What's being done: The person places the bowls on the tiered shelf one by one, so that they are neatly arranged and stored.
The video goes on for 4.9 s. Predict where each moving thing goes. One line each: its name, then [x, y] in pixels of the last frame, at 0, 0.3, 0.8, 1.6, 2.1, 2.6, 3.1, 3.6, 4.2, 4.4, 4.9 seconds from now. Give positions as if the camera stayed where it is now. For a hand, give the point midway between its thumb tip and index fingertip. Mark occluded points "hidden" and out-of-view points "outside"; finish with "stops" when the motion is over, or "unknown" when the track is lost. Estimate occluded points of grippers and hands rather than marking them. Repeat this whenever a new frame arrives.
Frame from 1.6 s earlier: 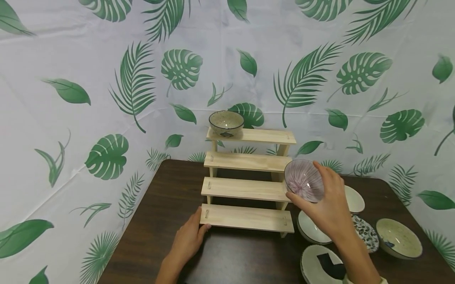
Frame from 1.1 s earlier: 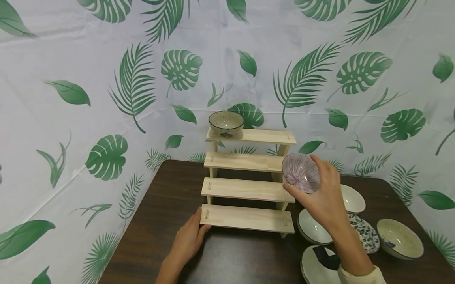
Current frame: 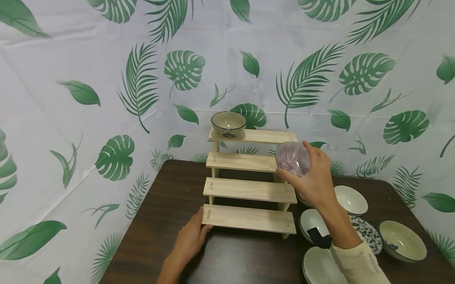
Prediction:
purple striped bowl: [293, 159] [289, 152] [286, 144] [280, 132] [276, 128] [275, 126] [271, 126] [273, 128] stops
right hand: [293, 155] [289, 148] [286, 139] [280, 128] [277, 123] [276, 121] [272, 120] [278, 126] [286, 144] [287, 151] [289, 165]

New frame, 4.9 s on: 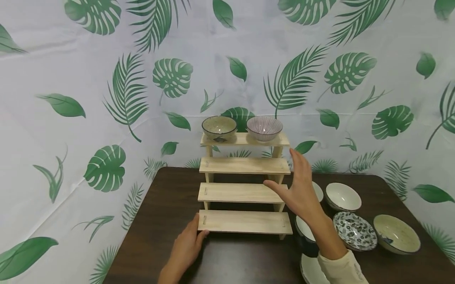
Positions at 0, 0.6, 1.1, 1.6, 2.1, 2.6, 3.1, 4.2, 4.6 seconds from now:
right hand: [280, 165] [290, 178] [302, 182] [305, 189] [301, 198] [307, 204] [312, 208] [312, 222] [309, 224]

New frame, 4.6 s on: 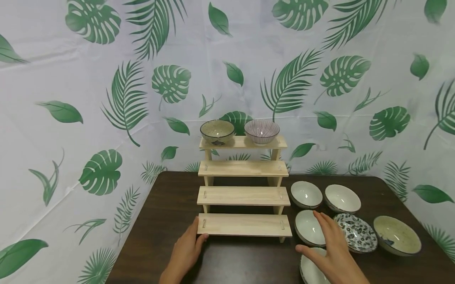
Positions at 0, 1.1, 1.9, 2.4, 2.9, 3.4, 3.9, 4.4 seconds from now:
white bowl with blue patterned outside: [318, 270] [318, 270] [321, 267] [321, 268] [320, 268] [317, 267] [310, 257] [303, 240]
right hand: [307, 226] [307, 242] [310, 254] [318, 261] [321, 267] [319, 263] [309, 253] [300, 235]

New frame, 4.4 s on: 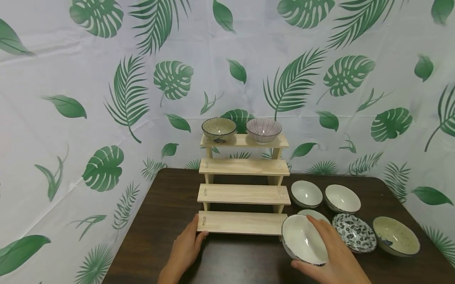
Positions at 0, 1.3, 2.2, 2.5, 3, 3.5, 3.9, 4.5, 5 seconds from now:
white bowl with blue patterned outside: [306, 241] [301, 222] [293, 216] [289, 215] [286, 213] [279, 209] [273, 205] [262, 198] [254, 192]
right hand: [300, 235] [295, 217] [289, 213] [286, 212] [283, 210] [276, 206] [270, 203] [260, 194] [253, 187]

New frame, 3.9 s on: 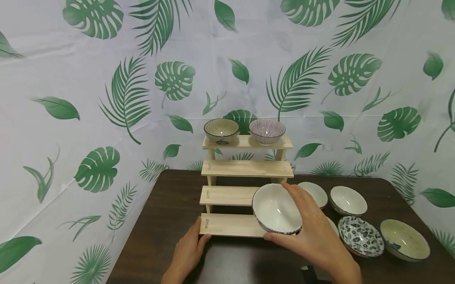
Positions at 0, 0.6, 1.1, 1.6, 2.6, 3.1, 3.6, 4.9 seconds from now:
white bowl with blue patterned outside: [277, 210] [266, 202] [258, 195] [251, 188] [245, 181] [241, 176] [234, 172] [224, 168]
right hand: [274, 207] [263, 198] [256, 190] [250, 182] [245, 174] [242, 171] [235, 169] [225, 164]

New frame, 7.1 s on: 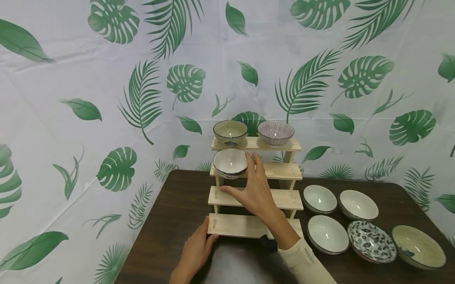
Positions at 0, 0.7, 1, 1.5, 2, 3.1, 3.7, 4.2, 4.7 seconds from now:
right hand: [235, 169] [244, 177] [249, 181] [255, 188] [258, 191] [271, 195] [280, 200] [291, 200] [311, 198]

